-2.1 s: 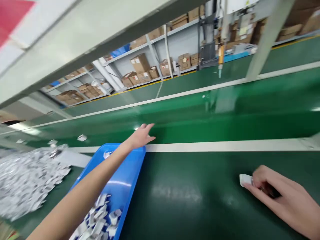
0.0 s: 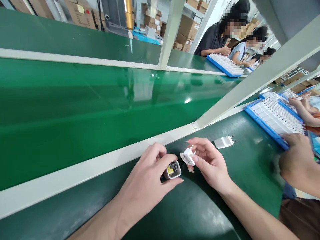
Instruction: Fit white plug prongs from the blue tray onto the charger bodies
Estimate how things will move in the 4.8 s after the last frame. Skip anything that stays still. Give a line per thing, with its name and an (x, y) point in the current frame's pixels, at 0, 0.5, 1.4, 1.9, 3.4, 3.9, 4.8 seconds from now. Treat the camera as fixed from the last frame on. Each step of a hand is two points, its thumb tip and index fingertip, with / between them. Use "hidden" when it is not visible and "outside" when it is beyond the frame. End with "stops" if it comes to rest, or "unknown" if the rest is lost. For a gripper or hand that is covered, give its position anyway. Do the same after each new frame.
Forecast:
white plug prong cap: (188, 157) (190, 160) (181, 178) (180, 178) hidden hidden hidden
white charger body: (173, 170) (172, 175) (173, 180) (174, 183) hidden hidden hidden
left hand: (176, 176)/(177, 166) (175, 182)/(183, 166) (180, 184)/(183, 168) (179, 182)/(184, 167) unknown
right hand: (191, 156)/(189, 143) (192, 160)/(188, 153) (183, 180)/(179, 177) (180, 180)/(176, 179) unknown

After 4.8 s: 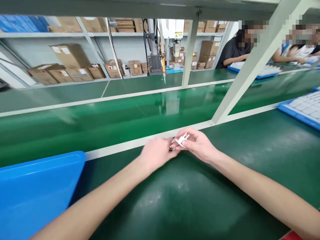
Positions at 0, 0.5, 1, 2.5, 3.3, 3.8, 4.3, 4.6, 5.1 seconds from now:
white plug prong cap: (182, 140) (200, 146) (204, 153) (208, 156) (206, 155) (203, 145) (202, 145) (201, 145) (201, 147)
white charger body: (152, 153) (197, 157) (205, 162) (204, 159) (201, 158) (196, 149) stops
left hand: (176, 148)/(169, 146) (197, 155)/(190, 152) (198, 156)/(192, 154) (199, 157)/(191, 155) (198, 154)/(191, 154) (200, 148)/(187, 151) (200, 150)/(188, 151) (200, 150)/(187, 151) (191, 150)/(190, 148)
right hand: (182, 141)/(180, 139) (196, 145)/(197, 144) (196, 148)/(194, 146) (197, 148)/(193, 146) (196, 150)/(194, 148) (195, 152)/(191, 144) (197, 150)/(193, 143) (197, 151)/(193, 140) (191, 148)/(190, 141)

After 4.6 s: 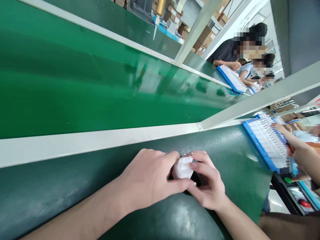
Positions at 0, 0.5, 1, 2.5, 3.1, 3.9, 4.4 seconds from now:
white plug prong cap: (186, 160) (184, 163) (245, 146) stops
white charger body: (182, 170) (176, 163) (236, 147) stops
white plug prong cap: hidden hidden hidden hidden (164, 218) (177, 162) (174, 163)
white charger body: hidden hidden outside outside (128, 189) (151, 155) (157, 164)
left hand: (192, 180)/(170, 176) (173, 170)/(171, 165) (175, 162)/(177, 150) unknown
right hand: (187, 181)/(191, 168) (177, 173)/(178, 161) (233, 153)/(244, 144) (152, 217)/(149, 192) (163, 225)/(157, 217) (176, 170)/(170, 162) (169, 168)/(167, 164)

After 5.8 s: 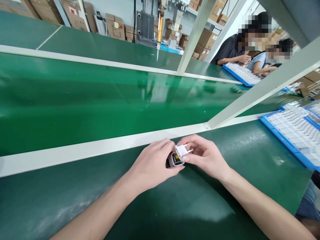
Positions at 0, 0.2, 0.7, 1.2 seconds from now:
white plug prong cap: (182, 151) (185, 158) (180, 157) (180, 157)
right hand: (182, 159)/(181, 148) (179, 161)/(184, 157) (179, 159)/(179, 159) (177, 160)/(179, 161)

